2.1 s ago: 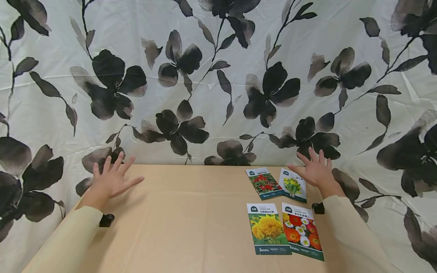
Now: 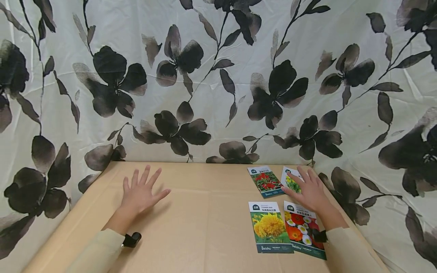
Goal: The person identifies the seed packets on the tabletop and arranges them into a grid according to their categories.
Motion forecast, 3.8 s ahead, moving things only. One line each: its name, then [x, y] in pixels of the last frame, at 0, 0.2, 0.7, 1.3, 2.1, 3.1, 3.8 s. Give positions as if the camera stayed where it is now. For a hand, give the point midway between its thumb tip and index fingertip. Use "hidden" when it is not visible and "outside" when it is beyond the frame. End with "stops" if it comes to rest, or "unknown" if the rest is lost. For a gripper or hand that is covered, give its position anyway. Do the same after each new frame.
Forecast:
right hand: [287, 182] [286, 184] [284, 191] [287, 202] [289, 217] [290, 228] [290, 232]

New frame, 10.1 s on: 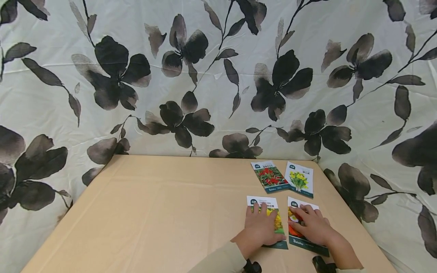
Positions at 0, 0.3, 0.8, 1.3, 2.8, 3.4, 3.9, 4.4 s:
yellow sunflower seed packet: [266, 222] [264, 222] [261, 222] [257, 222] [248, 221] stops
left hand: [283, 227] [281, 228] [278, 228] [274, 227] [263, 228] stops

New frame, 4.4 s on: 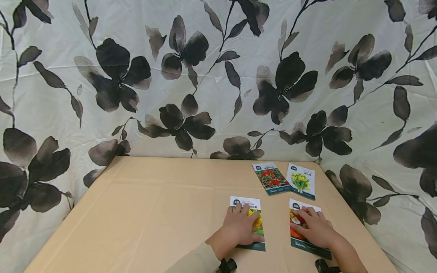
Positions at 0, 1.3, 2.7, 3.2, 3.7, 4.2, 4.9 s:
yellow sunflower seed packet: [247, 223] [238, 223] [232, 224] [229, 224] [223, 223] [218, 222] [211, 222]
left hand: [262, 230] [254, 231] [248, 231] [244, 231] [238, 230] [233, 229] [226, 228]

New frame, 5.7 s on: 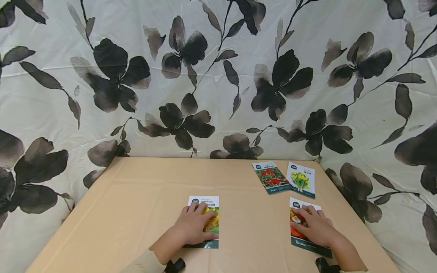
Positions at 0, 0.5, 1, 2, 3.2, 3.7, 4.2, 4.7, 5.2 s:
yellow sunflower seed packet: [203, 221] [199, 221] [196, 221] [193, 221] [196, 217] stops
red and white daisy seed packet: [309, 226] [309, 226] [309, 226] [309, 226] [309, 226] [309, 226] [309, 218] stops
left hand: [217, 228] [213, 226] [210, 226] [207, 227] [209, 222] unknown

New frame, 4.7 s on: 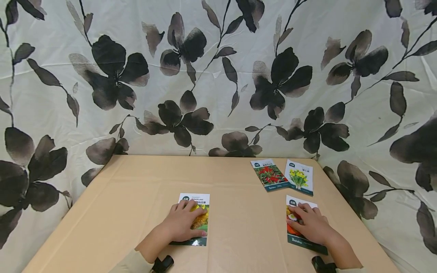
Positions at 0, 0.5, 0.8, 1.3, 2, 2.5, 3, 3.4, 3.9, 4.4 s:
red and white daisy seed packet: [305, 224] [304, 223] [302, 224] [300, 224] [294, 224] [291, 224] [288, 224] [286, 224] [283, 223] [280, 223]
right hand: [287, 217] [285, 218] [284, 218] [281, 219] [274, 219] [271, 220] [269, 220] [267, 220] [264, 221] [261, 221]

